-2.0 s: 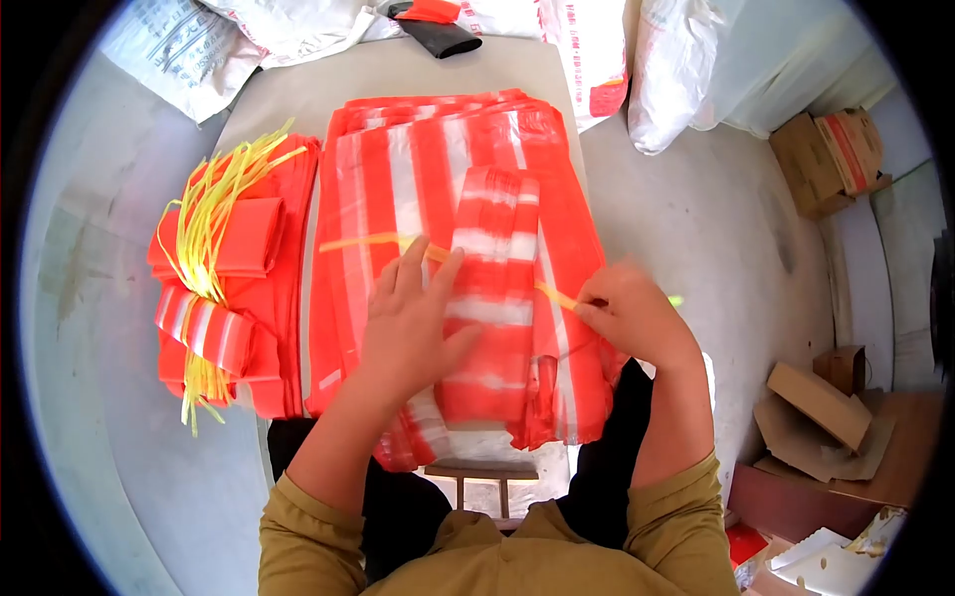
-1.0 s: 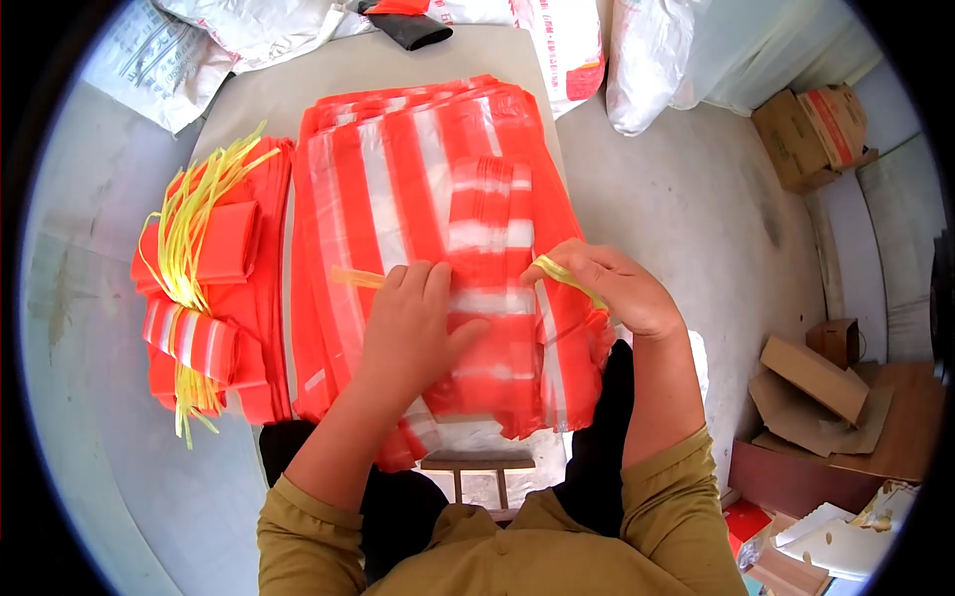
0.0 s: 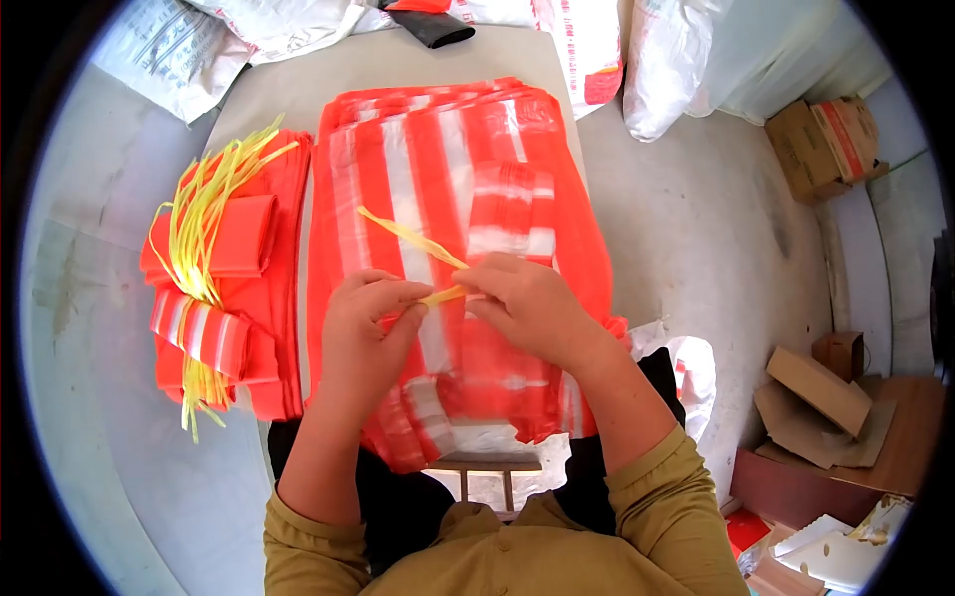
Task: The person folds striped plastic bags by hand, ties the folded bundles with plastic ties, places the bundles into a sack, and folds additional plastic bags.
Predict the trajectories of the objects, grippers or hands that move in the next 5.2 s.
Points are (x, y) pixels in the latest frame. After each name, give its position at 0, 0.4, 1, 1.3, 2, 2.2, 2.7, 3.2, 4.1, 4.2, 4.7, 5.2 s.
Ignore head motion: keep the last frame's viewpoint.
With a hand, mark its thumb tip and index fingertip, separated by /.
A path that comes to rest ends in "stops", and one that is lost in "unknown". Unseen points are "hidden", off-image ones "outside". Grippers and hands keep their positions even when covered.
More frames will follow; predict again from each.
folded red-and-white striped bag bundle: (507, 291) (506, 292) (489, 299) (487, 303) (484, 302) (482, 302) (480, 300) (473, 301) (476, 304) stops
yellow plastic tie: (451, 279) (471, 281) (482, 284) (485, 293) (482, 290) (477, 291) (457, 292) (478, 301) (472, 278) (472, 279) (471, 298) (473, 300)
left hand: (421, 313)/(424, 290) (468, 315)/(469, 270) (467, 293)/(465, 287) (470, 294)/(468, 286) (440, 287)/(422, 292) (436, 287)/(416, 294) (444, 301)/(436, 299) (445, 302)/(463, 257) (470, 311)/(460, 304) (469, 308)/(460, 302) (462, 297)/(461, 296) (432, 284)/(428, 271)
right hand: (475, 299)/(462, 277) (472, 299)/(471, 286) (501, 284)/(488, 269) (491, 310)/(489, 300) (519, 301)/(529, 299) (516, 298)/(528, 301) (473, 298)/(474, 293) (470, 304)/(466, 294) (480, 294)/(462, 274) (480, 295)/(465, 277) (483, 310)/(470, 297) (508, 319)/(498, 310)

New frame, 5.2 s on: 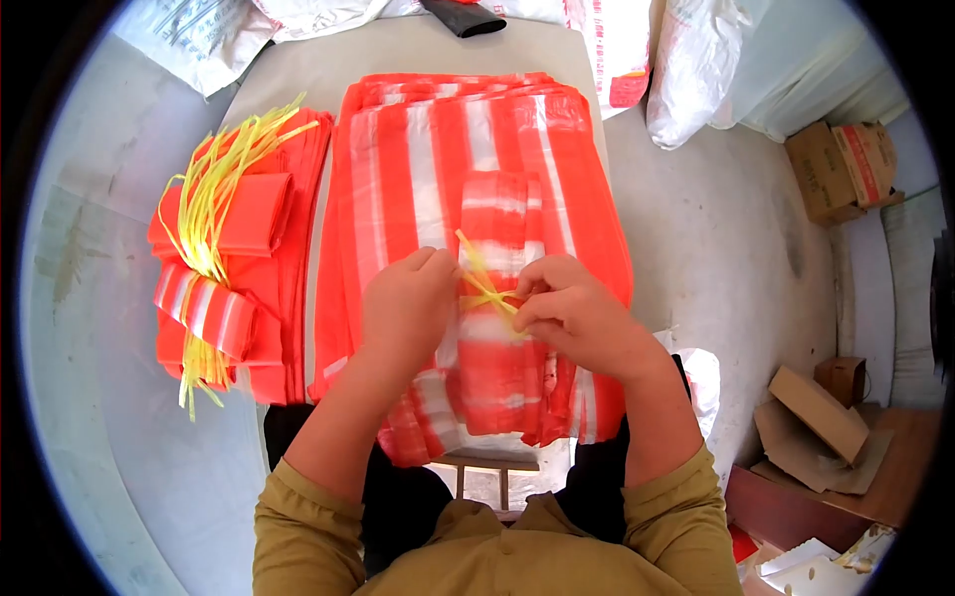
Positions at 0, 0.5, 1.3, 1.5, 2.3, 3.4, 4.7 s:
folded red-and-white striped bag bundle: (500, 302) (498, 307) (471, 393) (476, 369) (535, 418) (716, 455) (656, 416)
yellow plastic tie: (491, 297) (490, 296) (460, 387) (477, 363) (532, 413) (723, 450) (657, 421)
left hand: (450, 277)/(446, 263) (472, 339)/(461, 301) (480, 417)/(489, 376) (472, 411)/(475, 371) (527, 469)/(521, 409) (664, 570)/(679, 498) (629, 515)/(627, 517)
right hand: (527, 319)/(517, 309) (533, 301)/(540, 247) (484, 416)/(474, 363) (513, 343)/(515, 297) (563, 400)/(585, 347) (718, 485)/(730, 437) (634, 418)/(653, 406)

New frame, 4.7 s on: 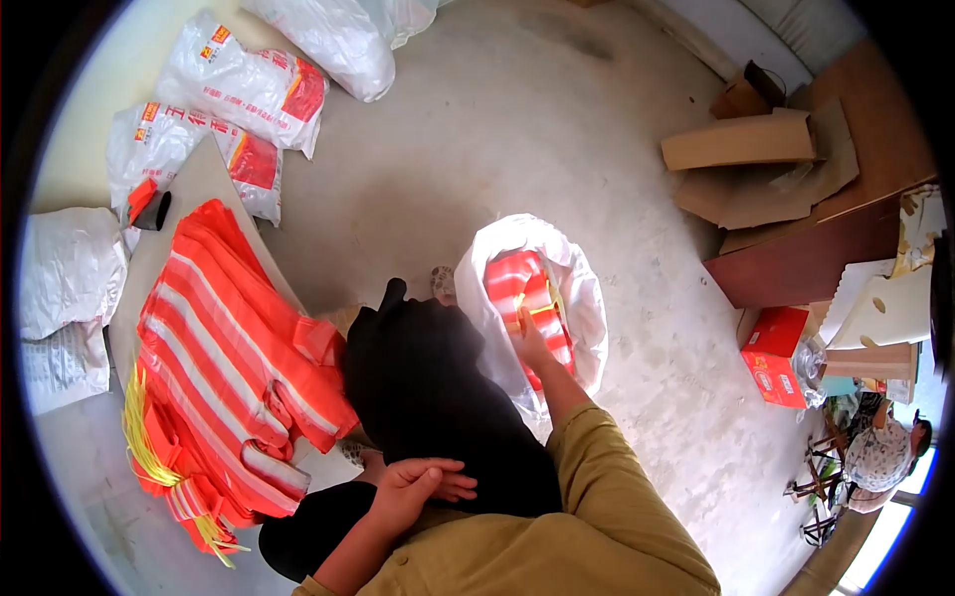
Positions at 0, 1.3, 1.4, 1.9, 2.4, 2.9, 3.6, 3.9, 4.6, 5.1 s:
right hand: (505, 332)/(522, 304) (490, 327)/(502, 309) (489, 323)/(501, 306) (484, 307)/(492, 299) (495, 300)/(504, 290) (511, 331)/(511, 315) (497, 329)/(497, 317) (494, 323)/(495, 313) (498, 350)/(498, 344) (512, 349)/(511, 348)

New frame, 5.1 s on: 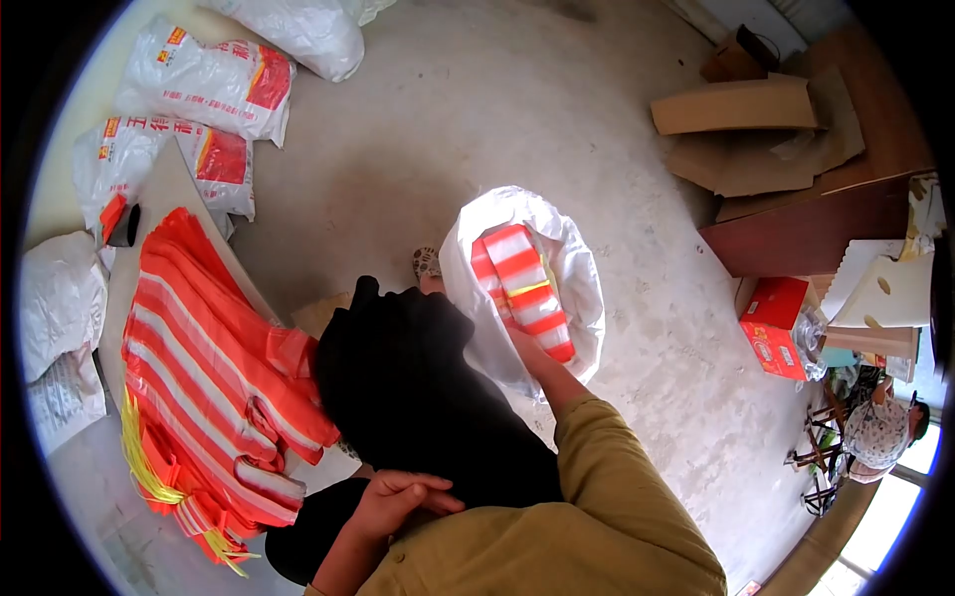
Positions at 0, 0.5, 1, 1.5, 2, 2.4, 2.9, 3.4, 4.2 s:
folded red-and-white striped bag bundle: (528, 292) (528, 282) (519, 282) (521, 289) (527, 287) (503, 293) stops
left hand: (418, 486)/(447, 482) (418, 487)/(446, 484) (419, 489)/(448, 488) (419, 489)/(448, 488) (415, 487)/(447, 482) (426, 483)/(451, 472) (322, 523)/(302, 498) (242, 493)/(212, 473) (214, 470)/(216, 466)
right hand: (502, 332)/(501, 330) (489, 289)/(484, 276) (502, 293)/(499, 255) (511, 296)/(509, 259) (518, 333)/(519, 303) (521, 317)/(534, 282) (325, 369)/(291, 310) (260, 430)/(228, 401) (270, 420)/(238, 390)

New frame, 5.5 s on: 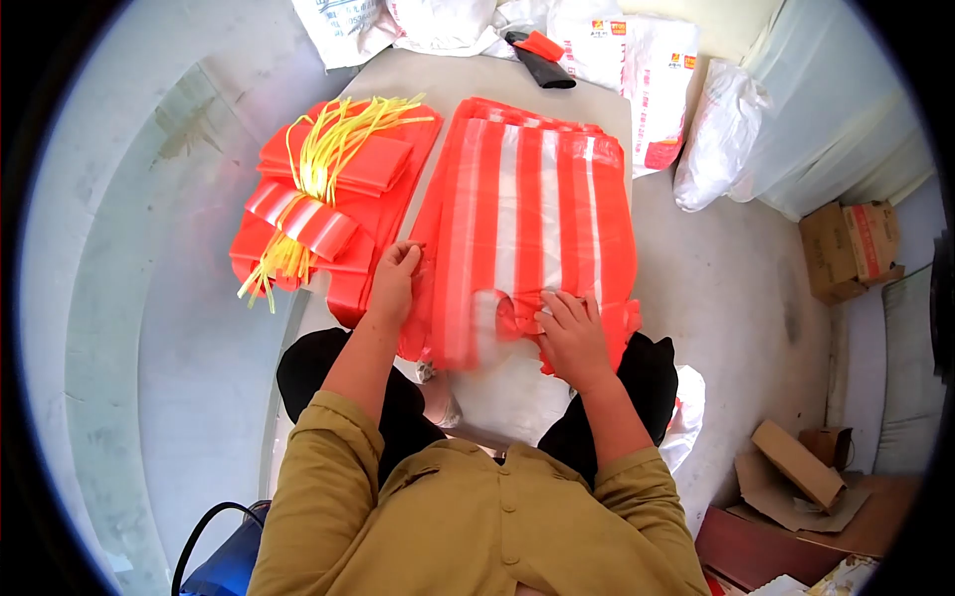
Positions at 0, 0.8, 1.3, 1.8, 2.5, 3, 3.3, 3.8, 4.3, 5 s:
left hand: (414, 245)/(421, 243) (513, 300)/(525, 286) (448, 266)/(443, 242) (424, 242)/(433, 230) (443, 325)/(427, 287) (509, 258)/(501, 243) (506, 267)/(511, 251) (531, 275)/(548, 250) (514, 302)/(539, 278) (520, 286)/(533, 270)
right hand: (545, 332)/(541, 314) (542, 304)/(541, 289) (541, 296)/(536, 276) (543, 275)/(538, 274) (547, 313)/(538, 300) (541, 331)/(538, 315) (549, 326)/(539, 312) (545, 326)/(539, 308) (545, 302)/(537, 288) (620, 278)/(631, 259)

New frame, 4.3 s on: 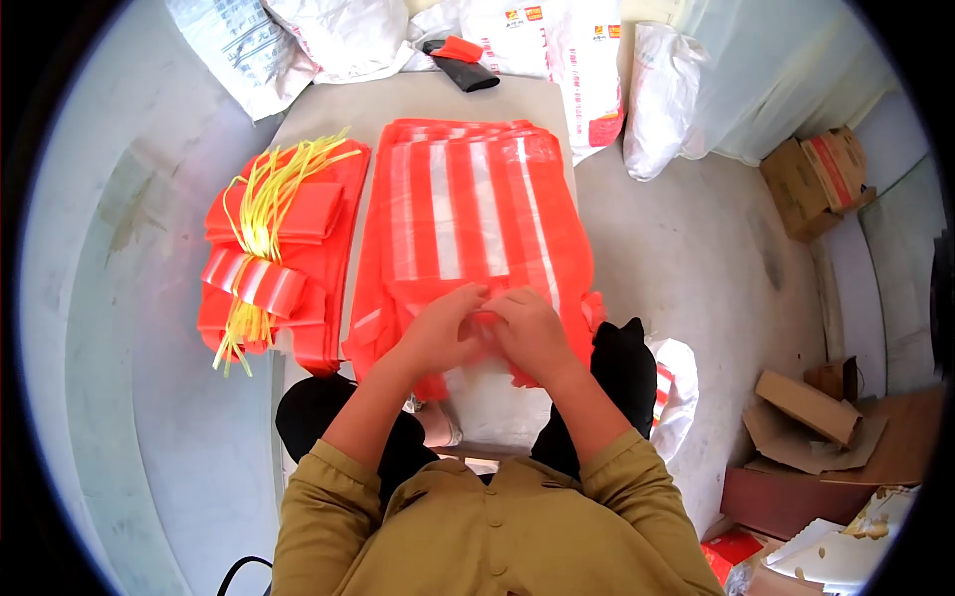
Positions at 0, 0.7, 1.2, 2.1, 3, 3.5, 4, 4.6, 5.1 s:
left hand: (467, 325)/(487, 296) (470, 308)/(480, 288) (466, 323)/(479, 303) (474, 338)/(486, 322) (472, 331)/(491, 317) (469, 317)/(482, 302) (475, 297)/(472, 287) (469, 320)/(476, 287) (455, 305)/(470, 280)
right hand: (496, 320)/(485, 308) (574, 275)/(582, 252) (589, 335)/(570, 327) (508, 299)/(494, 281) (487, 299)/(480, 261) (487, 287)/(477, 263) (501, 311)/(493, 302) (504, 307)/(488, 294) (510, 299)/(495, 285)

